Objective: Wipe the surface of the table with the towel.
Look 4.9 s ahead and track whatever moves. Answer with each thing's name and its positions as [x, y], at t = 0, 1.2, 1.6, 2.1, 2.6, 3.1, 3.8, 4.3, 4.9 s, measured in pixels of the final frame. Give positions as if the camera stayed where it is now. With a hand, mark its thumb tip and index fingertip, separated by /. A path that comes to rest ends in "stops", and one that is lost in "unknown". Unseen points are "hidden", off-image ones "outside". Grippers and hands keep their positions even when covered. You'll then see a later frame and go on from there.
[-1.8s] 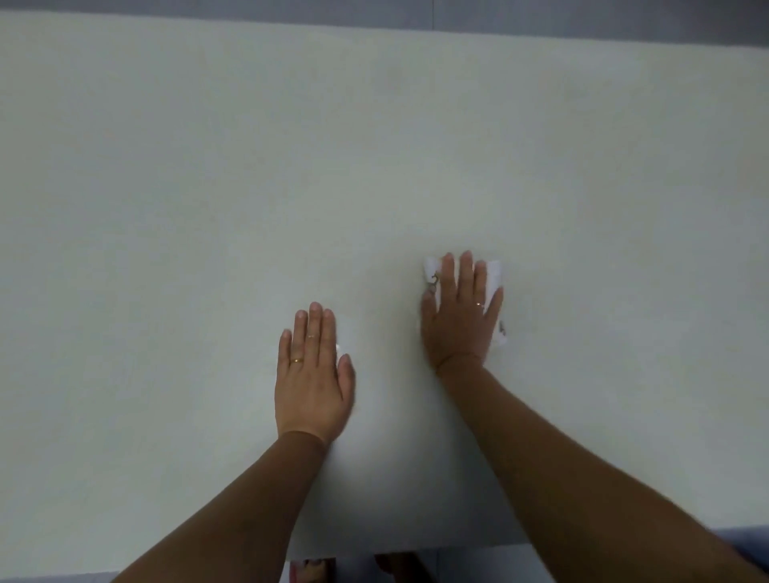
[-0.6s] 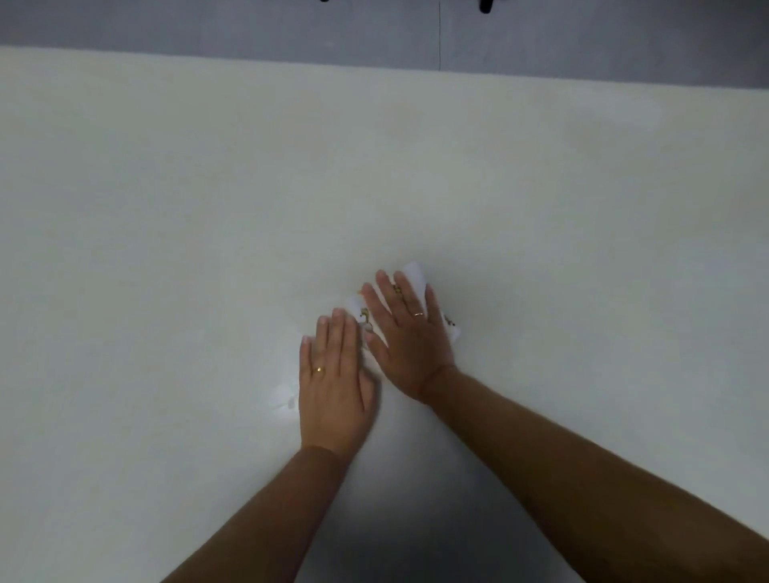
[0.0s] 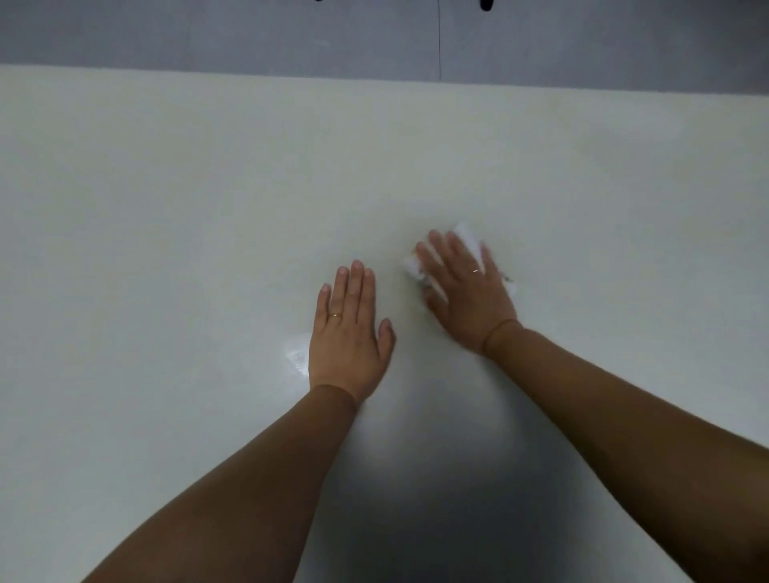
white patterned towel: [460, 274] [424, 178] [467, 145] [456, 117] [521, 118] [551, 125] [507, 194] [509, 235] [536, 266]
left hand: [383, 318]/[363, 271] [383, 322]/[365, 277] [418, 264]/[397, 225] [431, 251]/[405, 214] [428, 253]/[403, 214] [428, 252]/[402, 211] [479, 307]/[453, 272] stops
right hand: [430, 287]/[427, 246] [391, 173]/[409, 136] [433, 135]/[460, 103] [420, 108]/[441, 76] [491, 107]/[514, 79] [527, 119]/[545, 87] [473, 200]/[486, 162] [479, 244]/[484, 209] [507, 279]/[508, 240]

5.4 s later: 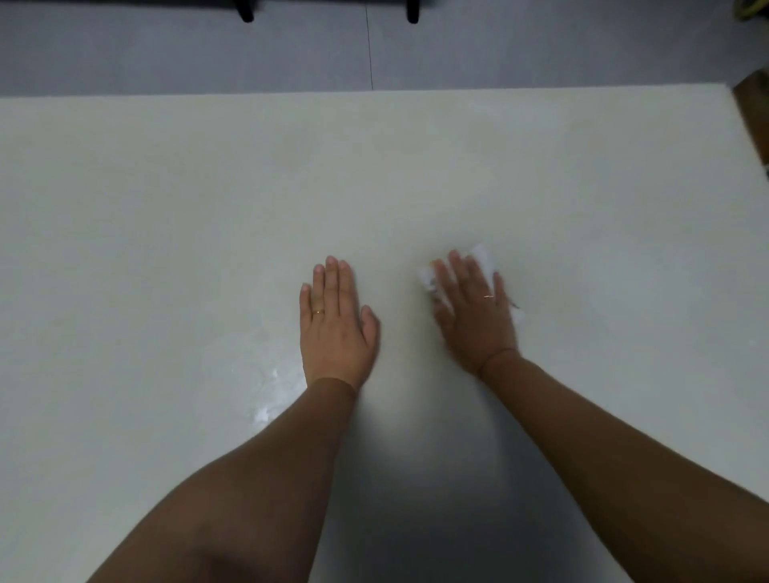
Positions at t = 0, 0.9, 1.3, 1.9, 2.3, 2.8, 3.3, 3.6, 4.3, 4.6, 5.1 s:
white patterned towel: [471, 293] [456, 381] [458, 411] [465, 464] [457, 526] [480, 575] outside outside outside [605, 578] [604, 560]
left hand: [362, 306]/[338, 266] [396, 447]/[372, 399] [395, 446]/[371, 397] [396, 533]/[367, 480] [396, 535]/[368, 480] [397, 534]/[369, 480] [397, 539]/[367, 482] [399, 538]/[366, 486] [605, 580]/outside [570, 562]/[551, 531] [509, 503]/[479, 451]
right hand: [440, 305]/[442, 267] [429, 404]/[425, 360] [425, 433]/[429, 383] [441, 494]/[430, 441] [427, 566]/[419, 503] outside/[440, 547] outside/[469, 579] outside/[568, 553] [653, 582]/[645, 579] outside/[662, 536] [563, 556]/[572, 494]

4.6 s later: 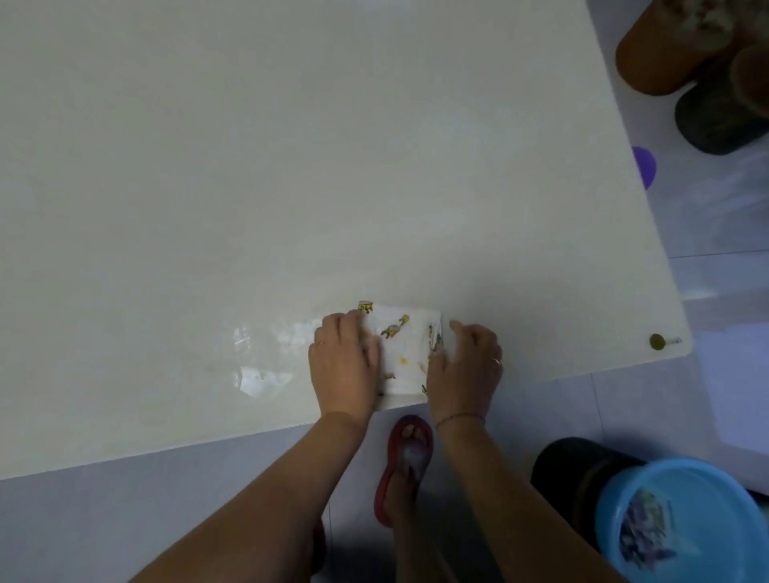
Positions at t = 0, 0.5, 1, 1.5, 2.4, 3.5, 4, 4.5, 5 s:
white patterned towel: [400, 350] [414, 350] [416, 348] [410, 310] [377, 265] [406, 166] [411, 131] [416, 93] [425, 62]
left hand: [371, 338]/[358, 316] [334, 305]/[311, 267] [332, 306]/[311, 268] [331, 308]/[310, 269] [332, 311]/[312, 274] [337, 207]/[315, 175] [337, 208]/[316, 178] [341, 165]/[319, 138] [327, 107]/[304, 84]
right hand: [442, 353]/[453, 322] [380, 348]/[394, 305] [388, 356]/[381, 314] [384, 312]/[375, 274] [346, 273]/[343, 235] [385, 165]/[383, 137] [388, 130]/[391, 102] [394, 92]/[402, 61] [405, 51]/[420, 24]

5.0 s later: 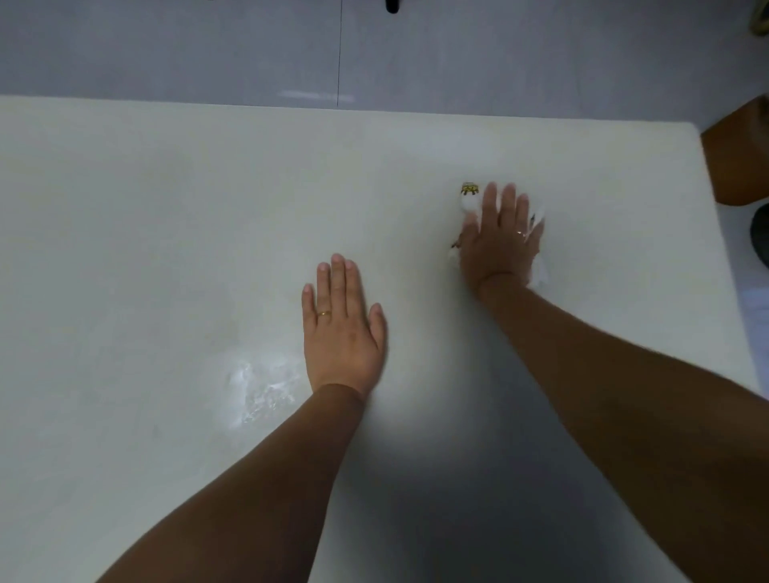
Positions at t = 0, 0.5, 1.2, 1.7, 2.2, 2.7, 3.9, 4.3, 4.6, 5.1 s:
white patterned towel: [499, 233] [475, 200] [415, 159] [541, 138] [576, 180] [576, 230] [523, 353] [583, 352] [567, 397] [587, 430]
left hand: [371, 304]/[343, 264] [371, 303]/[343, 263] [435, 279]/[404, 246] [434, 288]/[403, 247] [436, 285]/[404, 245] [436, 285]/[404, 243] [456, 384]/[428, 335] stops
right hand: [476, 219]/[498, 186] [451, 185]/[476, 154] [373, 154]/[376, 117] [525, 136]/[542, 106] [564, 186]/[575, 153] [555, 237]/[565, 201] [492, 364]/[511, 321] [542, 356]/[577, 320] [542, 403]/[553, 357] [559, 440]/[570, 390]

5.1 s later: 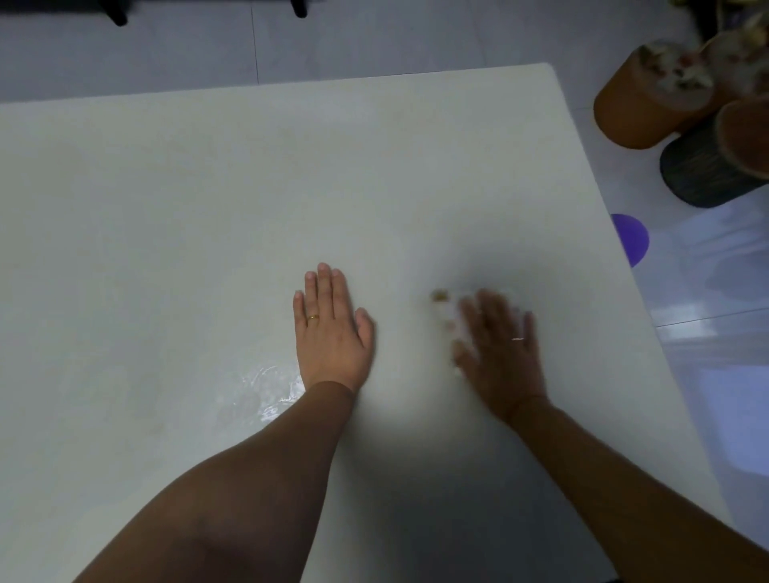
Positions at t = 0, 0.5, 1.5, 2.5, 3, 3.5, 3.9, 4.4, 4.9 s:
white patterned towel: [483, 334] [495, 363] [541, 461] [656, 520] [609, 517] [604, 493] [570, 453] [556, 400] [539, 355]
left hand: [354, 310]/[330, 274] [403, 436]/[379, 392] [422, 526]/[398, 473] [433, 535]/[402, 473] [522, 468]/[493, 414] [533, 447]/[504, 397] [524, 451]/[500, 402] [525, 451]/[499, 401] [513, 424]/[489, 374]
right hand: [458, 347]/[467, 304] [472, 377]/[479, 334] [516, 482]/[527, 430] [626, 532]/[638, 481] [583, 530]/[574, 477] [579, 519]/[567, 467] [542, 474]/[534, 425] [531, 420]/[517, 375] [519, 379]/[503, 337]

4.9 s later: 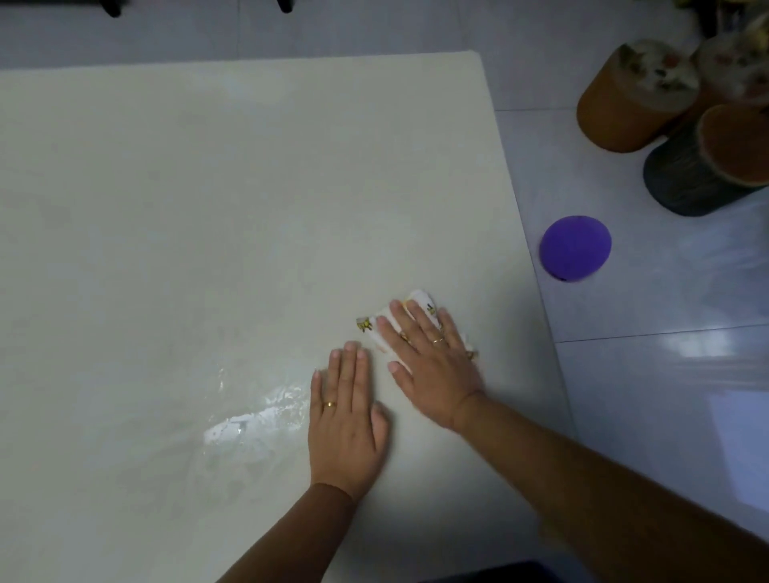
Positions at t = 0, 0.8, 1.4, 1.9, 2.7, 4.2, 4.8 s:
white patterned towel: [417, 339] [442, 224] [385, 209] [392, 175] [448, 98] [496, 192] [531, 301]
left hand: [372, 404]/[360, 353] [360, 278]/[344, 240] [362, 277]/[344, 242] [360, 262]/[347, 230] [384, 180]/[365, 151] [404, 241]/[386, 210] [427, 321]/[407, 286]
right hand: [394, 362]/[383, 318] [411, 223]/[432, 188] [358, 219]/[362, 181] [367, 185]/[370, 149] [429, 102]/[439, 69] [470, 198]/[487, 164] [506, 313]/[520, 271]

